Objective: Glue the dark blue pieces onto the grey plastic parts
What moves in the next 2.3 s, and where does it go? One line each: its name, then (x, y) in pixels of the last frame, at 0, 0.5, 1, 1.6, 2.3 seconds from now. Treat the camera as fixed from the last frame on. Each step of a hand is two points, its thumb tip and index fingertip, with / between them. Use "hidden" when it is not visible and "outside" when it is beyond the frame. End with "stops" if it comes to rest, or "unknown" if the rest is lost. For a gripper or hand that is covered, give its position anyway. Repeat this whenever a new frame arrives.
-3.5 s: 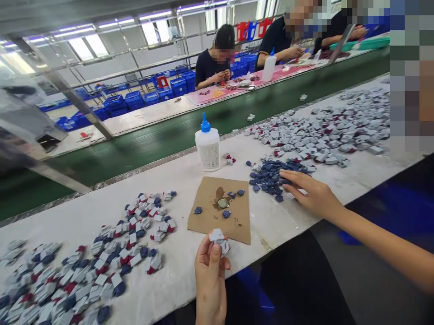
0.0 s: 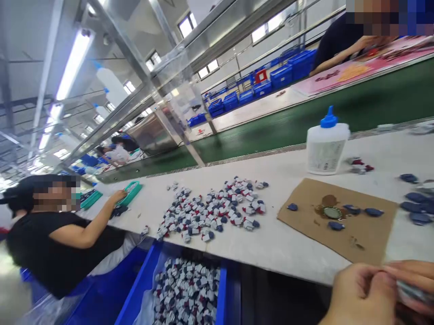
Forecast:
grey plastic part: hidden (291, 237) (289, 228) (311, 221) (305, 218)

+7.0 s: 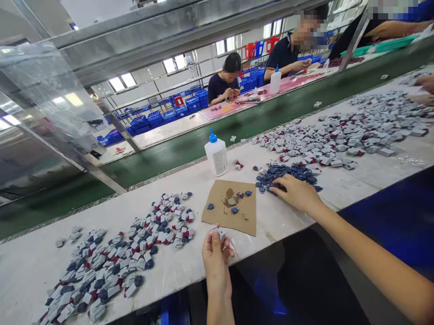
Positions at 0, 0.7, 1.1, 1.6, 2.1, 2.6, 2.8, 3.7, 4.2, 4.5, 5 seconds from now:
grey plastic part: (218, 234) (210, 222) (213, 222) (215, 222) (214, 223) (209, 224) (209, 223) (195, 221) stops
grey plastic part: (233, 138) (233, 138) (233, 138) (233, 138) (233, 138) (233, 138) (233, 138) (233, 138) (178, 152) (180, 159) (206, 236)
dark blue piece: hidden (272, 181) (234, 196) (226, 206) (220, 215) (215, 220) (217, 220) (202, 221) stops
left hand: (217, 228)/(219, 224) (213, 223)/(208, 220) (213, 224)/(211, 220) (217, 223)/(213, 221) (218, 224)/(214, 221) (214, 225)/(212, 222) (214, 225)/(211, 222) (200, 215)/(195, 195) (182, 152)/(181, 153) (181, 162)/(179, 162) (205, 235)/(203, 233)
right hand: (273, 185)/(274, 184) (269, 181)/(270, 182) (237, 198)/(233, 199) (227, 206)/(221, 207) (220, 215)/(216, 215) (211, 220)/(209, 221) (207, 195)/(203, 201) unknown

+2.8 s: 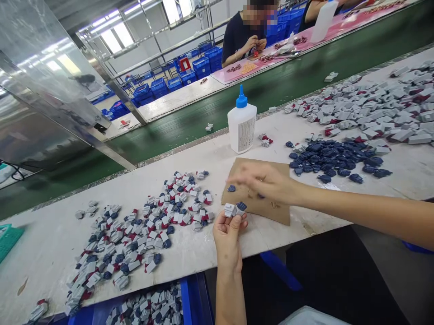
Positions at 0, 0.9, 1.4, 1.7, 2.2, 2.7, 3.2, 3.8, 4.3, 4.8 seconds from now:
grey plastic part: (231, 209) (212, 204) (212, 204) (212, 204) (212, 204) (212, 204) (212, 204) hidden hidden hidden
grey plastic part: (209, 127) (209, 127) (190, 123) (194, 132) (240, 234) (235, 220) (233, 221) (225, 225) (242, 223) (245, 227)
dark blue piece: (241, 207) (221, 206) (221, 206) (221, 206) (221, 206) (221, 206) (221, 206) hidden hidden hidden
dark blue piece: hidden hidden hidden hidden hidden hidden (293, 164) (256, 183) (254, 207) (252, 217)
left hand: (239, 214)/(235, 209) (219, 199)/(213, 177) (194, 124)/(193, 125) (195, 136)/(192, 135) (228, 224)/(225, 221) (231, 219)/(223, 209) (232, 222)/(224, 209) (231, 222)/(224, 218) (250, 221)/(240, 214) (253, 224)/(242, 220)

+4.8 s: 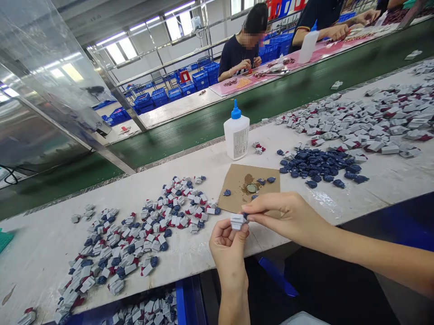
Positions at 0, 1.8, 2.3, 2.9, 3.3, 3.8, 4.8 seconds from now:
grey plastic part: (301, 85) (301, 85) (197, 130) (270, 144) (273, 195) (249, 202) (235, 205)
dark blue piece: hidden hidden hidden hidden hidden (285, 170) (251, 185)

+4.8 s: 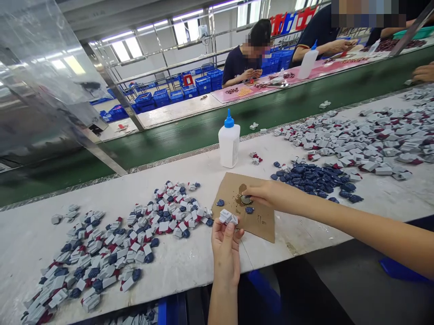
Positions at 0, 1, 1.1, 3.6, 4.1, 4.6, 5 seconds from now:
grey plastic part: (254, 126) hidden hidden (210, 258) (204, 261) (208, 255) (231, 229)
dark blue piece: (246, 197) (236, 214) (235, 214) hidden hidden hidden hidden
left hand: (231, 221)/(226, 218) (235, 222)/(229, 221) (235, 222)/(229, 221) (211, 248)/(209, 233) (210, 251)/(210, 236) (211, 246)/(211, 234) (234, 228)/(226, 220)
right hand: (252, 196)/(244, 196) (241, 215)/(236, 213) (241, 216)/(238, 215) (277, 208)/(266, 204) unknown

